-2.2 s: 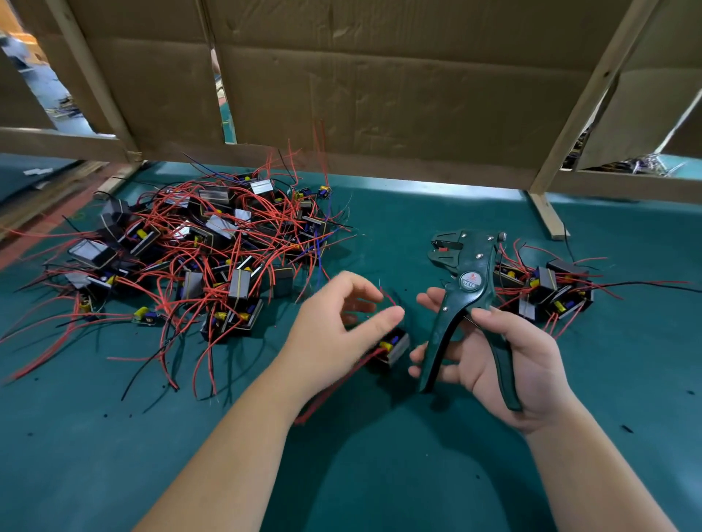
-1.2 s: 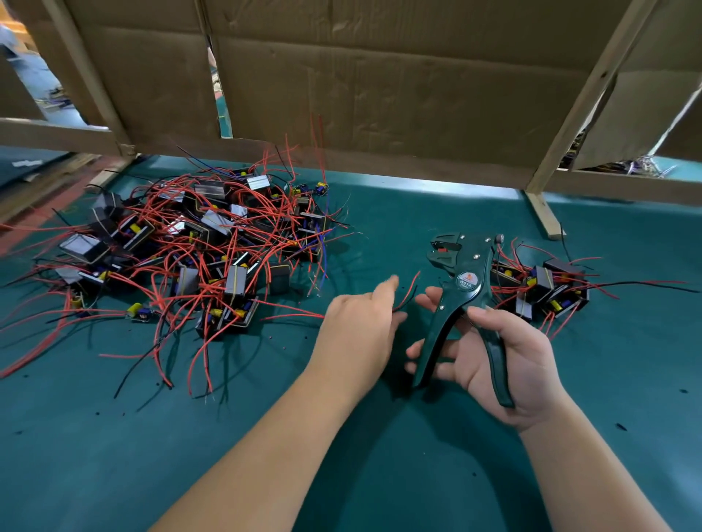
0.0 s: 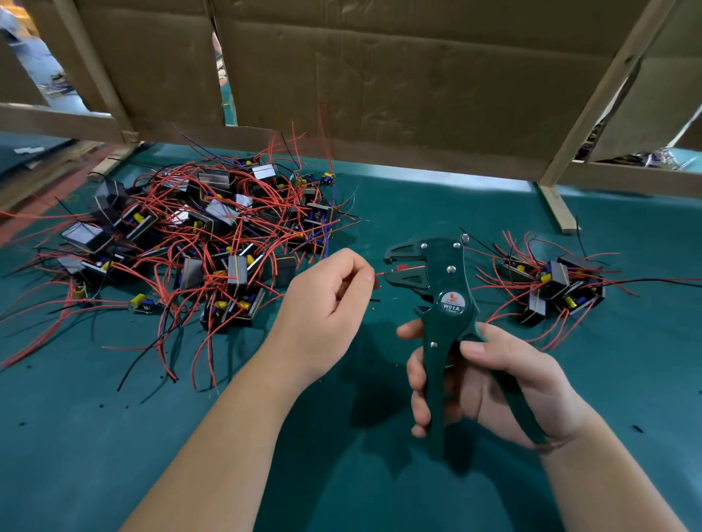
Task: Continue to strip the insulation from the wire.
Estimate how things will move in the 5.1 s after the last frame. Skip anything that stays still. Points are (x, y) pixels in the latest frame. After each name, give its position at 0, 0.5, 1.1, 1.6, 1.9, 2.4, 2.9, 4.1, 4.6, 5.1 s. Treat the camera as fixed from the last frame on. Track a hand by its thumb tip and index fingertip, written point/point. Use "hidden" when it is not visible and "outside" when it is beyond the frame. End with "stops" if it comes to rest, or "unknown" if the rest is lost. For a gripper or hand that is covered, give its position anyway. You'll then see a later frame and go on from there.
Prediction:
green wire stripper: (451, 309) (448, 316) (447, 317) (446, 315) (448, 316) (443, 295) (449, 305) (442, 314) (442, 304) (458, 292)
left hand: (369, 269)/(371, 292) (367, 272)/(367, 286) (363, 266)/(359, 284) (364, 266)/(361, 282) (365, 265)/(362, 282) (364, 268)/(360, 279) (373, 287)/(371, 285) (369, 276)/(376, 269) (364, 274)/(370, 260) (384, 289)/(389, 297)
right hand: (449, 354)/(392, 338) (444, 349)/(398, 350) (443, 335)/(394, 354) (446, 337)/(396, 352) (450, 330)/(400, 354) (444, 293)/(403, 328) (458, 331)/(396, 330) (442, 345)/(394, 352) (420, 307)/(404, 346) (440, 333)/(393, 295)

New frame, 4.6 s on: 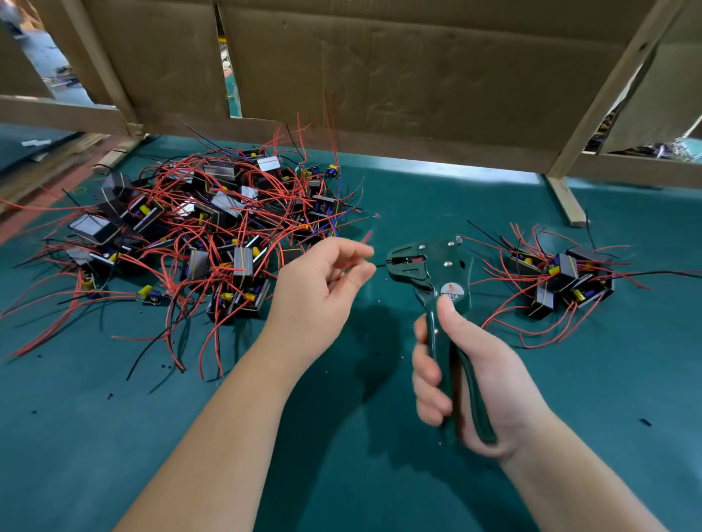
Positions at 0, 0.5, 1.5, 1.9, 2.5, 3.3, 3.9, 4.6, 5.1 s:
green wire stripper: (450, 296) (466, 283) (537, 254) (484, 274) (491, 275) (543, 260) (517, 266) (498, 264) (502, 265)
small black module with red wires: hidden hidden (323, 369) (330, 362) (351, 325) hidden hidden (530, 289) (530, 289)
small black module with red wires: (242, 263) (242, 263) (242, 263) (242, 263) (242, 263) (251, 259) (256, 256) (370, 260) (414, 301)
left hand: (370, 266)/(377, 251) (391, 281)/(395, 289) (380, 310)/(373, 348) (380, 298)/(383, 335) (347, 237)/(358, 258) (248, 248)/(255, 199) (269, 252)/(256, 218) (365, 263)/(379, 252) (390, 311)/(410, 299)
right hand: (427, 299)/(411, 338) (448, 324)/(400, 287) (509, 274)/(468, 256) (491, 309)/(411, 286) (497, 301)/(433, 280) (508, 293)/(512, 277) (484, 291)/(491, 290) (493, 304)/(435, 268) (504, 306)/(427, 270)

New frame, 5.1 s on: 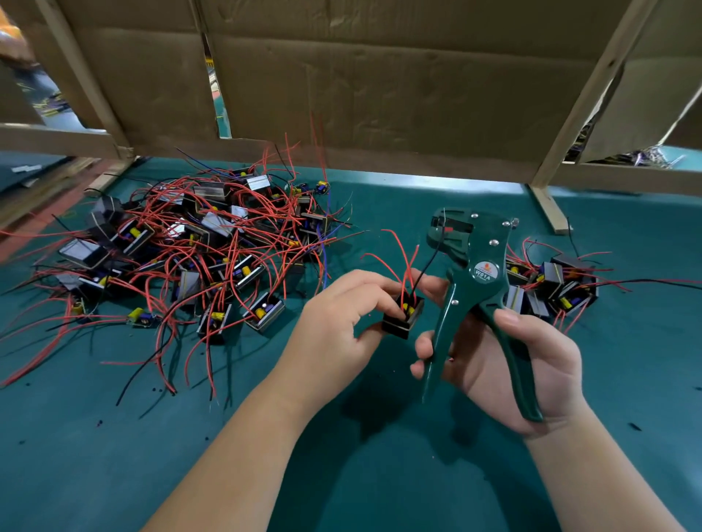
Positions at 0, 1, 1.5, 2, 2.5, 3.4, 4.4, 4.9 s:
green wire stripper: (483, 279) (480, 278) (461, 285) (465, 284) (463, 283) (466, 291) (433, 323) (434, 331)
small black module with red wires: (403, 315) (391, 305) (375, 314) hidden hidden hidden (337, 332) hidden
left hand: (379, 326)/(398, 313) (370, 282)/(383, 269) (401, 306)/(389, 269) (417, 310)/(428, 312) (344, 274)/(355, 275) (390, 295)/(390, 313) (367, 281)/(364, 296) (360, 286)/(360, 296)
right hand: (486, 319)/(412, 285) (483, 323)/(417, 283) (463, 324)/(393, 289) (454, 317)/(401, 296) (471, 290)/(417, 288) (456, 316)/(391, 303) (417, 367)/(383, 357) (411, 379)/(391, 373)

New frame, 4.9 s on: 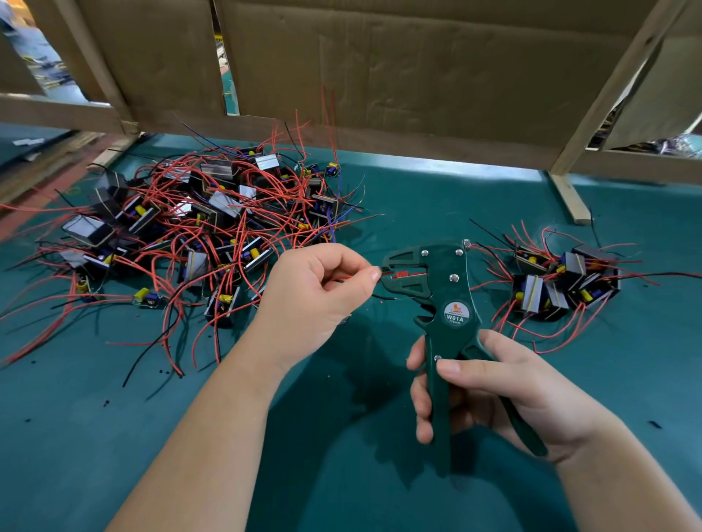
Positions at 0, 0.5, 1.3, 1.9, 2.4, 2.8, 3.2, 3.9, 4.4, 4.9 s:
green wire stripper: (455, 320) (457, 320) (495, 291) (446, 309) (442, 317) (444, 321) (442, 324) (449, 309) (488, 279) (508, 275)
small black module with red wires: hidden hidden hidden hidden (339, 312) (340, 318) hidden hidden hidden (361, 325)
left hand: (376, 271)/(376, 281) (380, 274)/(377, 279) (352, 266)/(353, 263) (357, 256)/(366, 270) (369, 267)/(365, 278) (369, 277)/(363, 288) (366, 280)/(359, 293) (354, 263)/(362, 278) (388, 285)/(391, 300) (361, 251)/(379, 258)
right hand: (432, 369)/(406, 362) (437, 372)/(416, 367) (468, 301)/(451, 323) (453, 350)/(393, 353) (443, 353)/(384, 364) (443, 361)/(388, 369) (431, 367)/(395, 373) (406, 320)/(414, 357) (473, 316)/(404, 289) (491, 296)/(438, 280)

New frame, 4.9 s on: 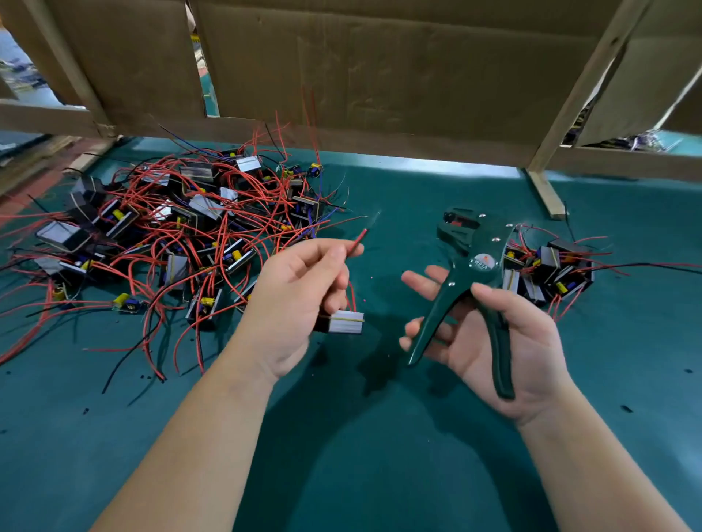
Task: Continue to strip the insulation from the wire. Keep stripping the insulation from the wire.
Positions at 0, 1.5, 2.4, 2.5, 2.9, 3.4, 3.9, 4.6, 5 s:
green wire stripper: (482, 269) (547, 236) (514, 249) (511, 251) (493, 259) (458, 278) (431, 307) (435, 310) (437, 310)
small black module with red wires: (341, 322) hidden hidden hidden (523, 226) stops
small black module with red wires: hidden hidden (336, 249) (343, 251) (351, 311) hidden hidden hidden hidden
left hand: (340, 250)/(358, 257) (274, 267)/(273, 277) (308, 229)/(308, 240) (321, 235)/(313, 246) (356, 255)/(364, 258) (355, 249)/(373, 270) (352, 257)/(353, 277) (354, 262)/(350, 278) (357, 264)/(354, 280)
right hand: (464, 290)/(416, 276) (497, 273)/(498, 262) (476, 285)/(455, 251) (477, 285)/(446, 246) (467, 294)/(428, 258) (448, 315)/(388, 294) (414, 352)/(368, 339) (418, 349)/(378, 350) (418, 342)/(388, 352)

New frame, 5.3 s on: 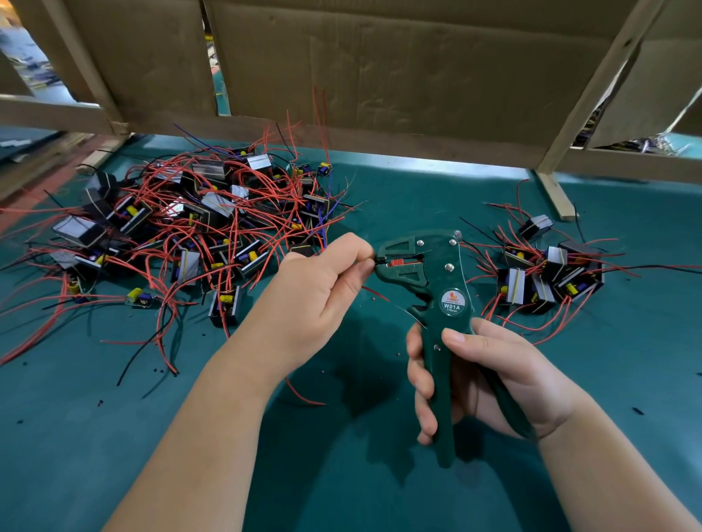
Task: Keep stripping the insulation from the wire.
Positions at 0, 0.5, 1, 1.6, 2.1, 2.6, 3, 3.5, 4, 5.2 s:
green wire stripper: (451, 308) (434, 301) (424, 306) (432, 309) (434, 310) (453, 290) (448, 282) (494, 266) (499, 262) (521, 258)
small black module with red wires: hidden hidden hidden hidden hidden hidden hidden (340, 376) (326, 380) hidden
left hand: (369, 261)/(367, 277) (348, 259)/(349, 256) (357, 256)/(353, 270) (359, 257)/(362, 269) (358, 259)/(361, 270) (349, 260)/(363, 278) (393, 292)/(388, 316) (381, 289)/(388, 313) (394, 311)/(395, 337) (295, 258)/(292, 220)
right hand: (434, 339)/(404, 351) (401, 297)/(399, 339) (421, 334)/(371, 341) (421, 338)/(378, 345) (420, 340)/(385, 348) (419, 301)/(398, 312) (425, 299)/(388, 278) (479, 283)/(428, 260) (481, 275)/(430, 265) (488, 290)/(487, 280)

